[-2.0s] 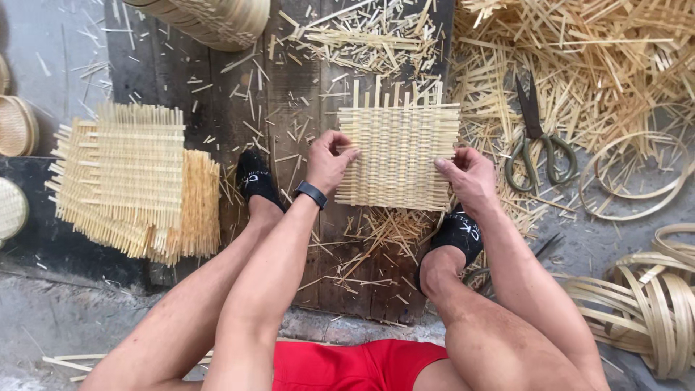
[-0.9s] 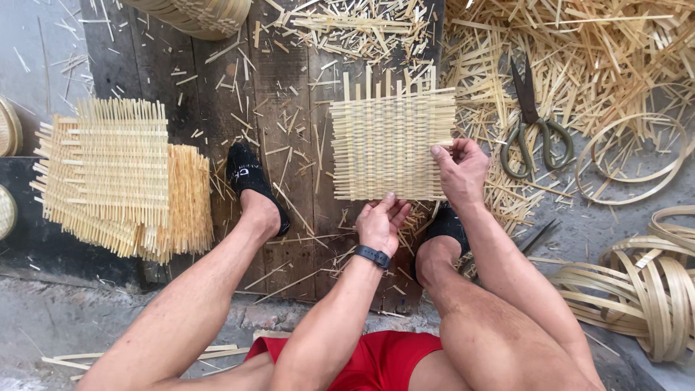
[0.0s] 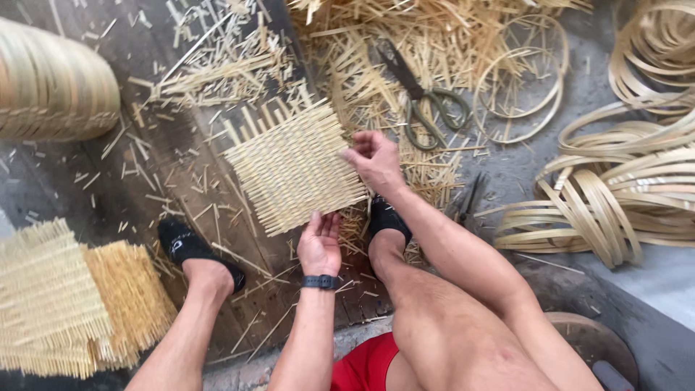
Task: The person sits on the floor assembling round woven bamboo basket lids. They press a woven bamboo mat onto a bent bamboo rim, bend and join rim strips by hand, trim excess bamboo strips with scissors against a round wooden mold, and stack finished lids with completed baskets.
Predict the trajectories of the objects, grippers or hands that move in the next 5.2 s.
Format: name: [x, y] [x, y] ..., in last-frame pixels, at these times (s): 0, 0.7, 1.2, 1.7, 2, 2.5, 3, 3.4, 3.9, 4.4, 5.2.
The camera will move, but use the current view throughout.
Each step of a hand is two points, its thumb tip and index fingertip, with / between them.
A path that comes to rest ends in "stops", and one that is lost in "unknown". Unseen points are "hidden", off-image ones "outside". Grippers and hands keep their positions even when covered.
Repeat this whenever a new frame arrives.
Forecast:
woven bamboo mat: [295, 166] [287, 159] [287, 159] [287, 159] [287, 159] [287, 159] [287, 159] [287, 159] [287, 159] [296, 143] [299, 159]
thin bamboo rim hoop: [519, 96] [412, 92] [329, 169] [310, 167] [295, 163] [304, 151] [302, 148] [305, 150] [304, 152] [313, 151] [309, 155]
left hand: [314, 214]/[317, 211] [343, 170]/[366, 167] [223, 142]/[245, 167] [217, 152]/[245, 168] [215, 157]/[234, 168] [264, 169]/[257, 164] [264, 165]/[257, 160] [268, 165]/[262, 162] [269, 168]/[262, 164] [291, 116]/[290, 107] [283, 108]/[282, 102]
right hand: [349, 149]/[359, 141] [470, 140]/[464, 142] [359, 82]/[390, 126] [334, 83]/[344, 118] [331, 100]/[329, 120] [338, 126]/[337, 117] [336, 124]/[337, 111] [337, 127]/[338, 115] [338, 135]/[342, 117] [316, 191]/[282, 156] [327, 194]/[330, 186]

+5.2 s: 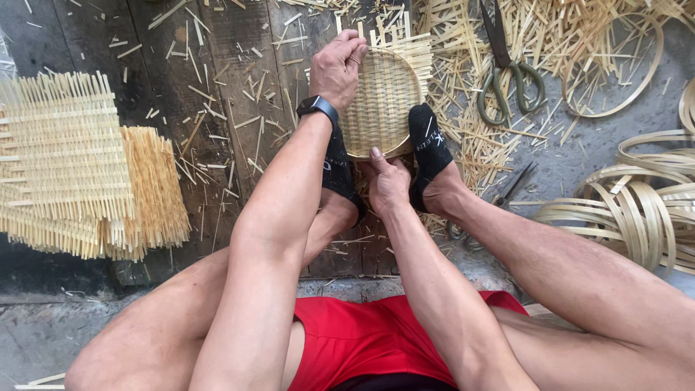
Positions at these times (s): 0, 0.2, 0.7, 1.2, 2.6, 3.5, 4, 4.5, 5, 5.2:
woven bamboo mat: [380, 100] [379, 99] [386, 86] [373, 110] [364, 107] [374, 115] [373, 119] stops
thin bamboo rim hoop: [372, 103] [373, 103] [377, 102] [373, 116] [361, 106] [372, 115] stops
round wooden mold: hidden hidden hidden hidden [358, 103] [372, 112] stops
large green-handled scissors: [504, 65] [504, 65] [504, 65] [504, 65] [503, 57] [436, 148] [459, 132] [448, 113] [442, 102] [449, 102]
left hand: [366, 43]/[366, 37] [366, 41]/[367, 39] [365, 52]/[367, 52] [360, 58]/[365, 63] [349, 149]/[348, 135] [399, 135]/[374, 82] [394, 131]/[330, 52] [409, 134]/[355, 88] [392, 139]/[372, 82] [388, 147]/[378, 87]
right hand: [376, 149]/[378, 143] [372, 162]/[378, 178] [352, 155]/[352, 106] [388, 60]/[385, 73] [490, 102]/[508, 85] [416, 154]/[422, 167] [445, 151]/[470, 152] [444, 135]/[472, 119] [454, 113]/[470, 108] [462, 110]/[474, 105]

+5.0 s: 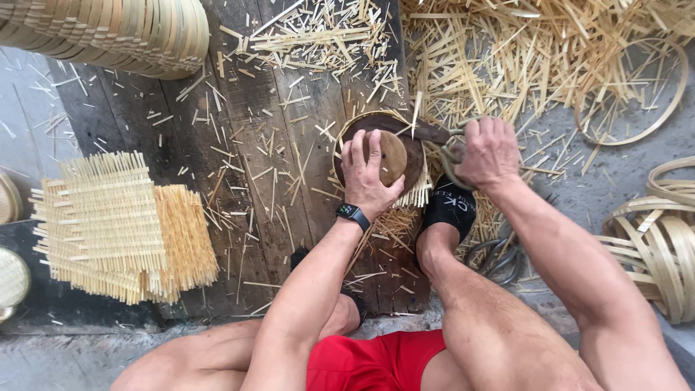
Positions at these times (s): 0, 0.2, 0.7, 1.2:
right hand: [465, 145]/[482, 138] [473, 141]/[486, 135] [464, 145]/[489, 125] [456, 140]/[482, 125]

